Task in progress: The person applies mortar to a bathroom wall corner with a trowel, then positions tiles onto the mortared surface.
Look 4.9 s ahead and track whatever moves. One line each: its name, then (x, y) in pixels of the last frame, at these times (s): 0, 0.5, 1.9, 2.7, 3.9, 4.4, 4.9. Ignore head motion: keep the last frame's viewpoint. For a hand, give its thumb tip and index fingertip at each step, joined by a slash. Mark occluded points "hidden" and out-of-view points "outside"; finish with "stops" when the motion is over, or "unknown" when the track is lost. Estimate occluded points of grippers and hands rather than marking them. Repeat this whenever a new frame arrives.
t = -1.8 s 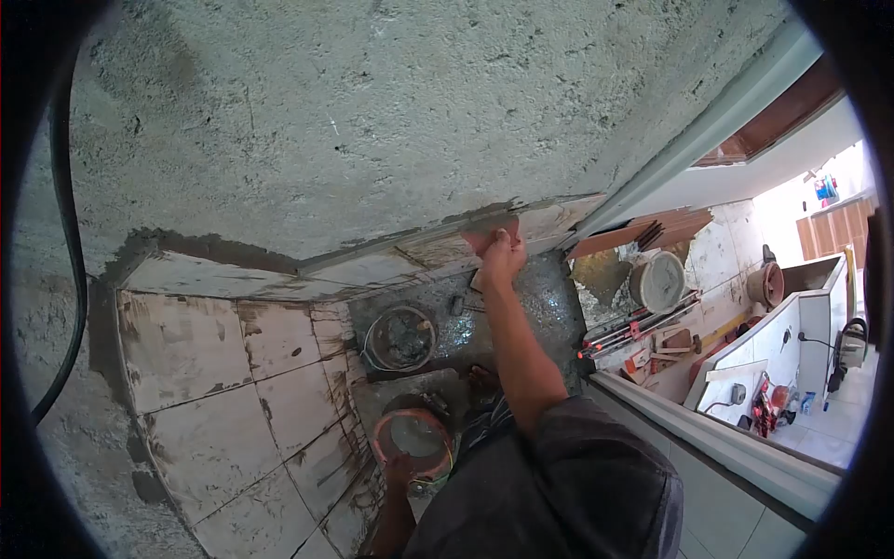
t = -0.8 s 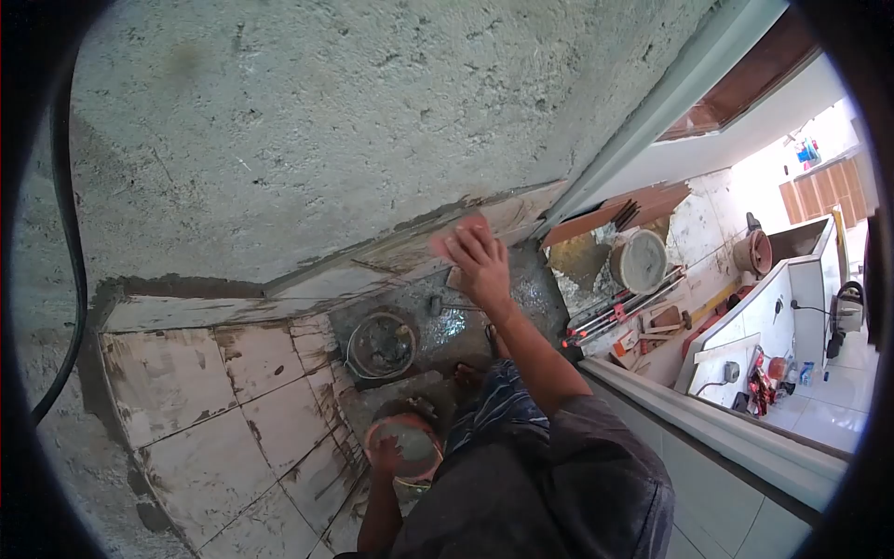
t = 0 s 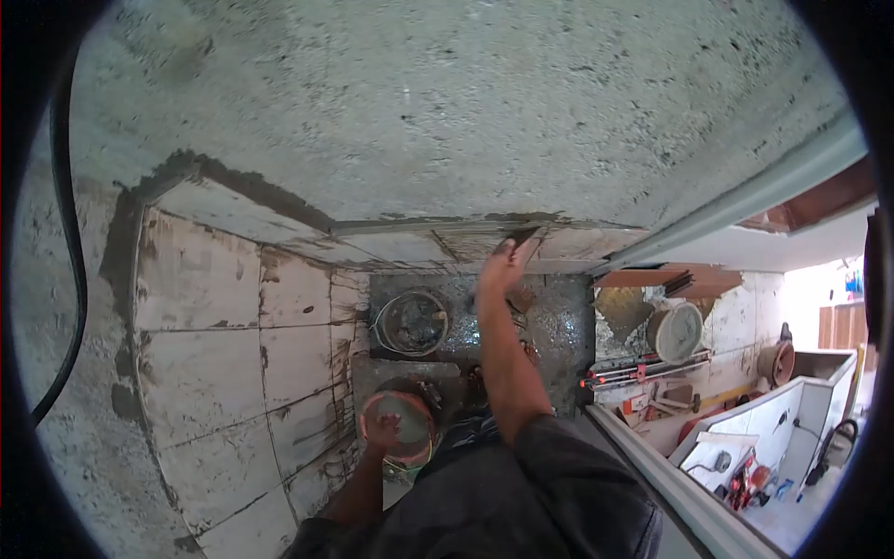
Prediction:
red plastic mortar scraper: (521, 243) (505, 236) (220, 276) (102, 311) (527, 311) (539, 327) (548, 340)
right hand: (513, 240)/(532, 234) (504, 252)/(513, 229) (219, 283)/(220, 265) (101, 321)/(95, 297) (532, 302)/(533, 296) unknown

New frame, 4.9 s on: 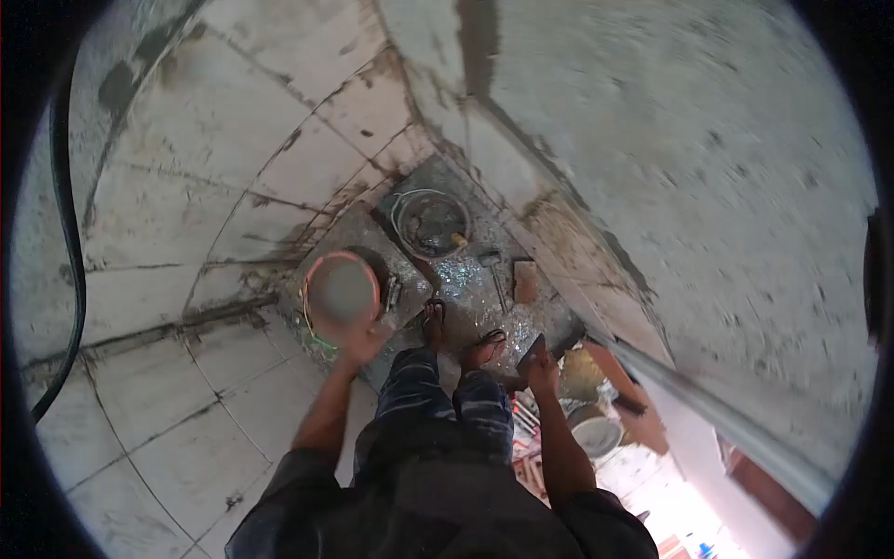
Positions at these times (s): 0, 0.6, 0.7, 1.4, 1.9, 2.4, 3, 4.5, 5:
red plastic mortar scraper: (532, 358) (427, 229) (419, 219) (419, 225) (435, 226) (452, 233) (603, 319) (669, 342) (641, 305)
left hand: (389, 328)/(379, 314) (435, 367)/(422, 358) (434, 360)/(421, 352) (443, 354)/(428, 348) (432, 378)/(426, 366) (433, 367)/(427, 357) (391, 329)/(383, 318) (421, 343)/(414, 347) (434, 341)/(427, 342)
right hand: (533, 354)/(537, 347) (427, 225)/(428, 222) (417, 221)/(420, 219) (424, 222)/(421, 222) (442, 224)/(438, 221) (456, 235)/(451, 227) (598, 332)/(599, 318) (657, 340)/(675, 342) (626, 312)/(653, 313)

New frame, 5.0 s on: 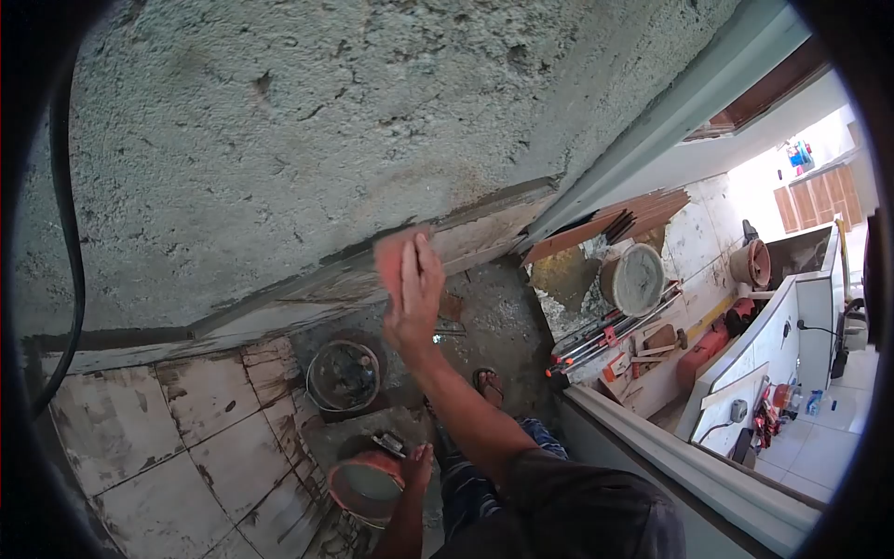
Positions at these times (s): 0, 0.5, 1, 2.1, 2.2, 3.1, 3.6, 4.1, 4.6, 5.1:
red plastic mortar scraper: (401, 256) (386, 294) (380, 279) (415, 261) (403, 279) (542, 271) (579, 215) (560, 226) (603, 217) (554, 238)
left hand: (428, 447)/(429, 451) (410, 456)/(412, 460) (390, 450)/(389, 447) (368, 458)/(368, 444) (369, 456)/(368, 442) (371, 444)/(372, 447) (510, 367)/(500, 359) unknown
right hand: (408, 277)/(416, 241) (406, 307)/(400, 276) (388, 282)/(395, 266) (421, 266)/(421, 256) (411, 275)/(413, 264) (540, 283)/(536, 272) (571, 231)/(582, 210) (558, 242)/(564, 221) (601, 235)/(609, 210) (554, 248)/(558, 232)

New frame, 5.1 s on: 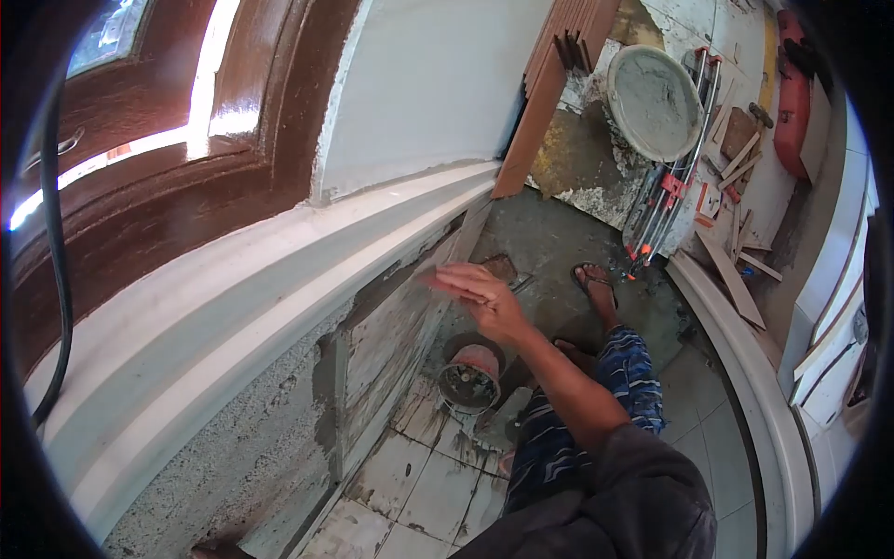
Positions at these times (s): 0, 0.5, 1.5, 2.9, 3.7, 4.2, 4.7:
red plastic mortar scraper: (444, 282) (438, 268) (450, 398) (463, 402) (466, 411) (454, 414) (469, 413)
left hand: (198, 556)/outside (195, 558)/outside (286, 543)/(268, 556) (561, 440)/(560, 437) (562, 439)/(560, 433) (571, 436)/(571, 433) (427, 493)/(415, 486)
right hand: (455, 291)/(442, 270) (442, 279)/(432, 261) (454, 404)/(448, 383) (463, 404)/(467, 401) (468, 412)/(468, 403) (458, 414)/(456, 411) (470, 420)/(467, 416)

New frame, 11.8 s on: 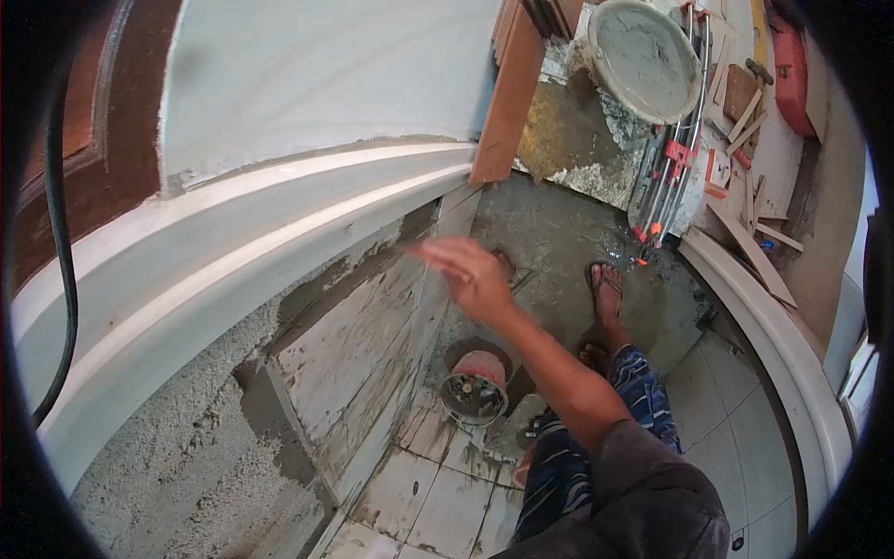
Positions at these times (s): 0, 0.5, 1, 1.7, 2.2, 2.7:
red plastic mortar scraper: hidden (302, 363) (464, 241) (423, 290) hidden hidden

